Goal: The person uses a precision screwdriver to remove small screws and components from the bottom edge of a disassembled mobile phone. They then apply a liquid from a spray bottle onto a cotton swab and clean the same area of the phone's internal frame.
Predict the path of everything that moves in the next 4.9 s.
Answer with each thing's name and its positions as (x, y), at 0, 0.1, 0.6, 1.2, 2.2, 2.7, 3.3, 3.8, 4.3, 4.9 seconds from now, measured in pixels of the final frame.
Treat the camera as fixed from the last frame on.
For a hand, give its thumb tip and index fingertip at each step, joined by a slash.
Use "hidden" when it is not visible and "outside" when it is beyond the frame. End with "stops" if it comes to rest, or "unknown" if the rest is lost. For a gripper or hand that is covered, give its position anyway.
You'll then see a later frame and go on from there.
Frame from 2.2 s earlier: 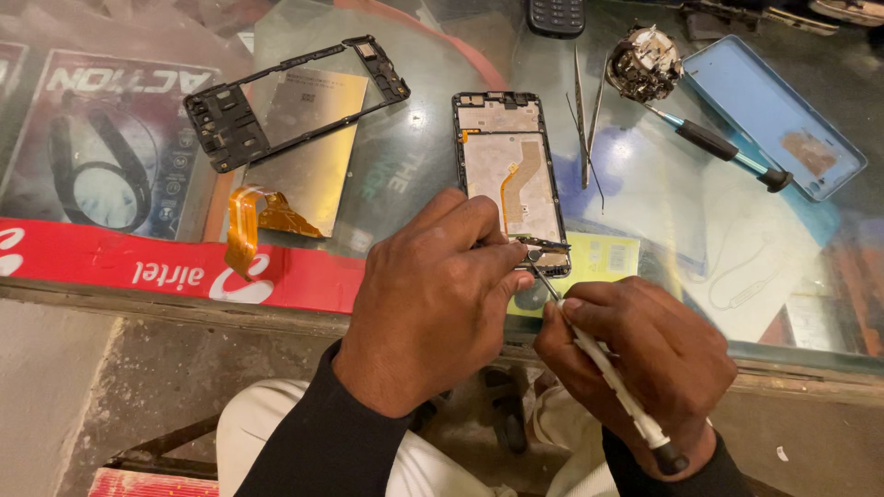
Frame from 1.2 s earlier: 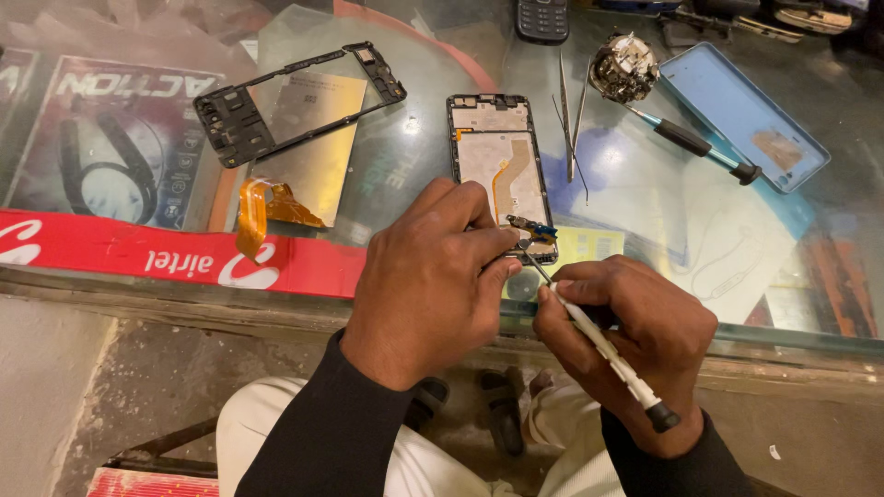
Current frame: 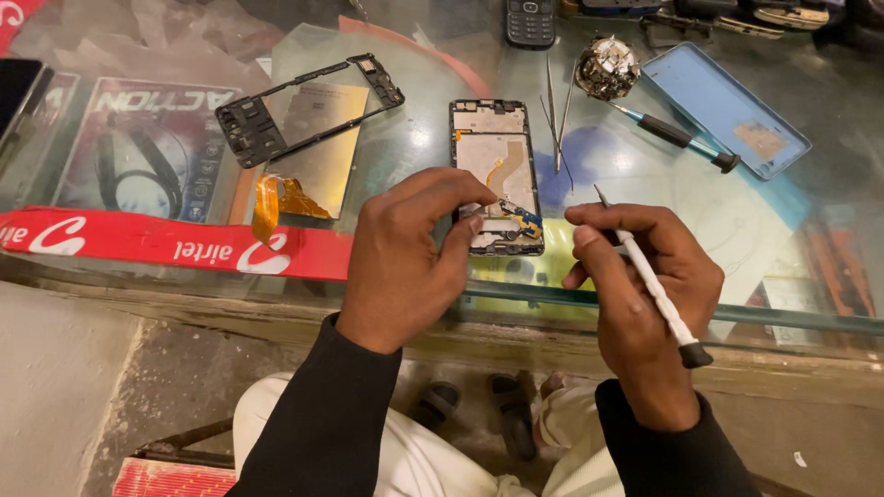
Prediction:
white precision screwdriver: (652, 280) (644, 279) (620, 293) (638, 310) (638, 298) (633, 277) (615, 276) (607, 279) (601, 254) (583, 175)
left hand: (468, 219)/(484, 197) (461, 212)/(476, 189) (457, 242)/(465, 237) (475, 248)/(477, 242) (424, 236)/(454, 217) (401, 231)/(438, 198) (441, 236)/(455, 219) (474, 249)/(467, 210) (471, 247)/(464, 216) (473, 246)/(464, 219)
right hand: (590, 229)/(590, 214) (579, 236)/(584, 220) (556, 246)/(562, 233) (585, 252)/(561, 225) (592, 257)/(603, 239) (589, 246)/(599, 226) (581, 260)/(574, 255) (572, 260)/(562, 255) (559, 243)/(554, 249) (564, 169)/(548, 204)

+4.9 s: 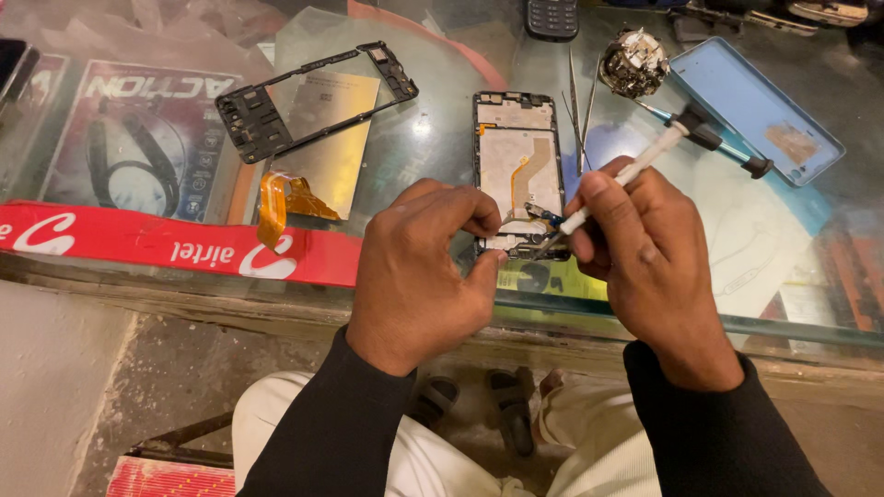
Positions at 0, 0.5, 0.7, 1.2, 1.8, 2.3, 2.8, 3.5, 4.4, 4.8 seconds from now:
white precision screwdriver: (617, 181) (622, 212) (647, 214) (653, 214) (657, 222) (625, 225) (616, 227) (757, 222) (680, 203) (636, 212)
left hand: (495, 255)/(488, 226) (496, 254)/(488, 226) (497, 253)/(489, 226) (496, 254)/(488, 225) (496, 251)/(489, 226) (495, 253)/(487, 229) (495, 254)/(487, 227) (495, 252)/(487, 225) (503, 222)/(496, 210) (499, 218)/(492, 208)
right hand: (598, 174)/(577, 211) (576, 207)/(573, 226) (611, 199)/(590, 222) (622, 194)/(596, 222) (619, 201)/(599, 224) (580, 213)/(574, 231) (569, 219)/(571, 237) (746, 193)/(694, 226) (639, 194)/(629, 178) (563, 225)/(613, 236)

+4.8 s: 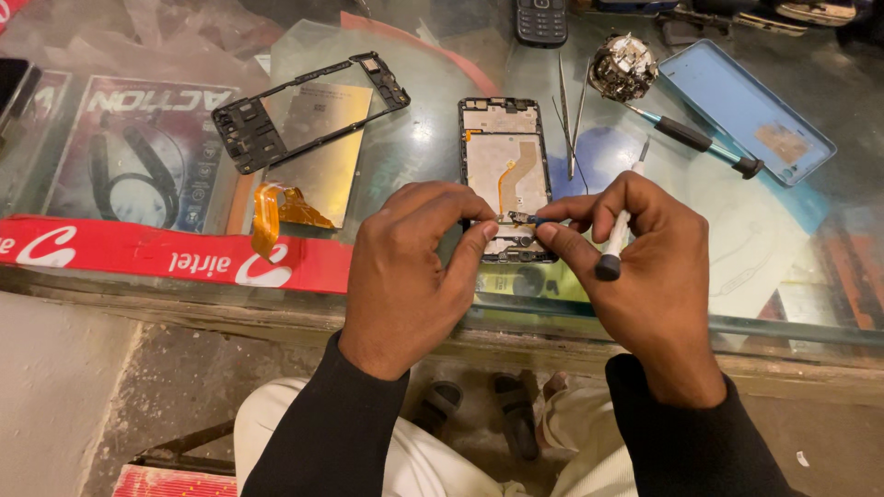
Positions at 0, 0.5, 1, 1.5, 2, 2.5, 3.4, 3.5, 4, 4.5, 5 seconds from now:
white precision screwdriver: (623, 215) (626, 216) (621, 218) (620, 218) (624, 218) (686, 212) (662, 233) (647, 239) (620, 251) (616, 249) (633, 230)
small blue circuit board: (530, 220) (531, 221) (528, 225) (526, 222) (524, 222) (526, 227) (528, 235) (531, 240) (523, 251) stops
left hand: (487, 224)/(480, 215) (492, 243)/(490, 205) (480, 234)/(492, 221) (480, 232)/(485, 203) (474, 231)/(468, 227) (472, 235)/(475, 223) (502, 240)/(499, 225) (502, 247)/(494, 231) (483, 268)/(489, 260) (482, 266)/(485, 259) (489, 262)/(484, 242)
right hand: (553, 230)/(601, 240) (553, 227)/(604, 241) (550, 233)/(600, 245) (550, 227)/(595, 247) (554, 224)/(598, 243) (652, 172)/(645, 214) (621, 208)/(597, 187) (575, 225)/(581, 205) (555, 257)/(554, 230) (552, 252)/(553, 228) (610, 200)/(566, 195)

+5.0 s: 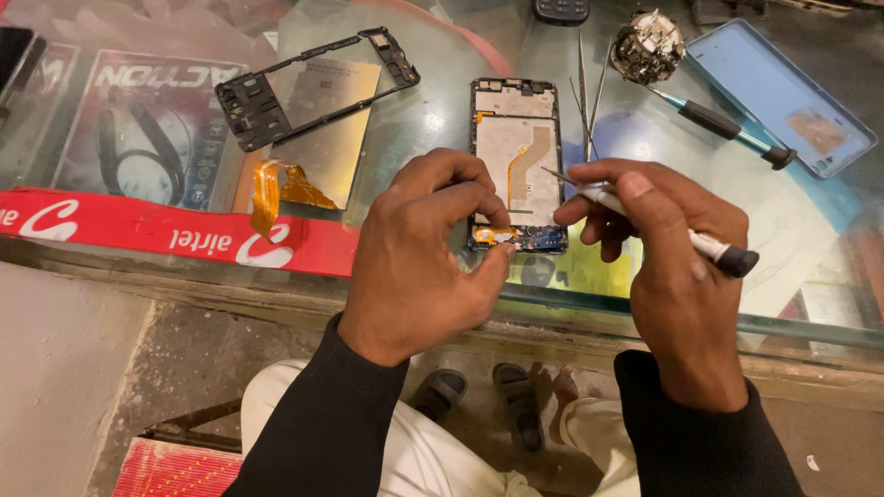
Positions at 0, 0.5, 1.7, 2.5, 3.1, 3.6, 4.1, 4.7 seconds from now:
white precision screwdriver: (652, 218) (628, 227) (630, 235) (625, 238) (637, 227) (664, 236) (651, 237) (670, 234)
small orange flex cable: (492, 235) (493, 239) (491, 230) (500, 212) (507, 198) (542, 211) (539, 214) (505, 184)
left hand: (497, 249)/(491, 226) (501, 250)/(492, 233) (509, 234)/(501, 223) (499, 213)/(497, 202) (500, 197)/(494, 191) (521, 211)/(510, 196) (516, 219)/(502, 212) (476, 182)/(474, 186)
right hand: (629, 185)/(581, 179) (566, 242)/(563, 197) (545, 245)/(565, 213) (551, 246)/(562, 215) (547, 240)/(569, 205) (572, 212)/(597, 197) (572, 216)/(584, 200) (602, 208)/(600, 197)

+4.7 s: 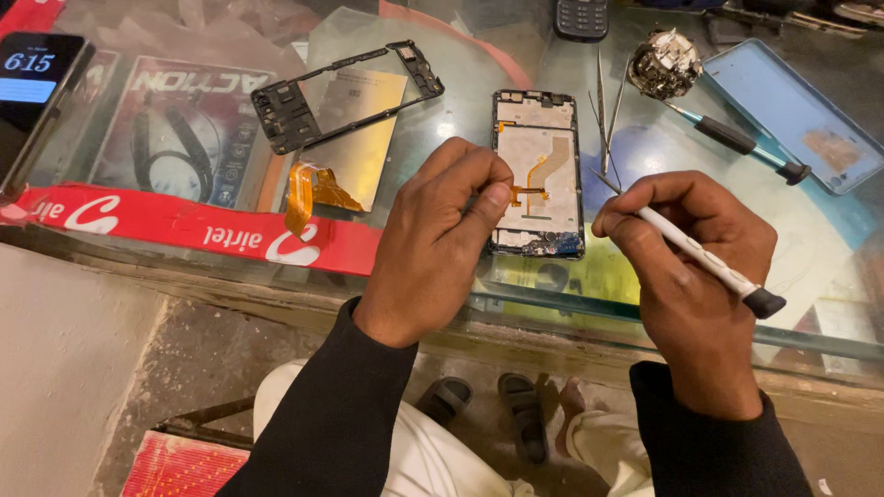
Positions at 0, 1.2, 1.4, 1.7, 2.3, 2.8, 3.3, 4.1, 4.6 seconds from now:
white precision screwdriver: (687, 243) (679, 313) (637, 357) (627, 355) (610, 349) (605, 347) (603, 340) stops
opened smartphone chassis: (536, 173) (536, 173) (537, 173) (536, 174) (536, 173) (530, 161) (520, 159) (503, 167) (501, 166)
small orange flex cable: (525, 192) (458, 162) stops
left hand: (501, 188)/(498, 192) (523, 265)/(526, 241) (516, 266)/(522, 246) (529, 300)/(528, 256) (523, 304)/(532, 264) (524, 311)/(531, 262) (533, 312)/(530, 261) stops
right hand: (620, 216)/(619, 205) (644, 270)/(653, 240) (608, 308)/(627, 300) (591, 310)/(611, 306) (577, 302)/(595, 298) (569, 305)/(589, 303) (574, 295)/(588, 295) (578, 297)/(594, 297) (574, 293)/(587, 293)

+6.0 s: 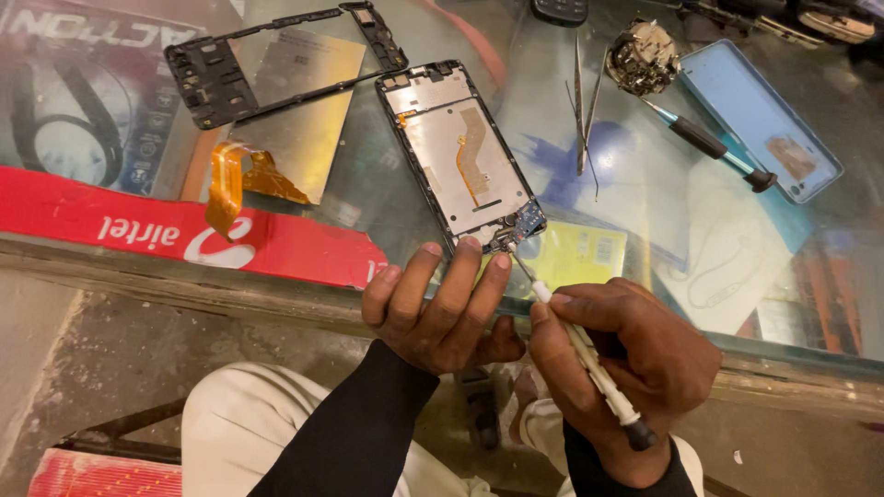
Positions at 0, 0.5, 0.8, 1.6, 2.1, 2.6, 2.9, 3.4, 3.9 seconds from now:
white precision screwdriver: (580, 348) (577, 343) (585, 339) (586, 342) (585, 343) (577, 337) (582, 341) (579, 340) (561, 337)

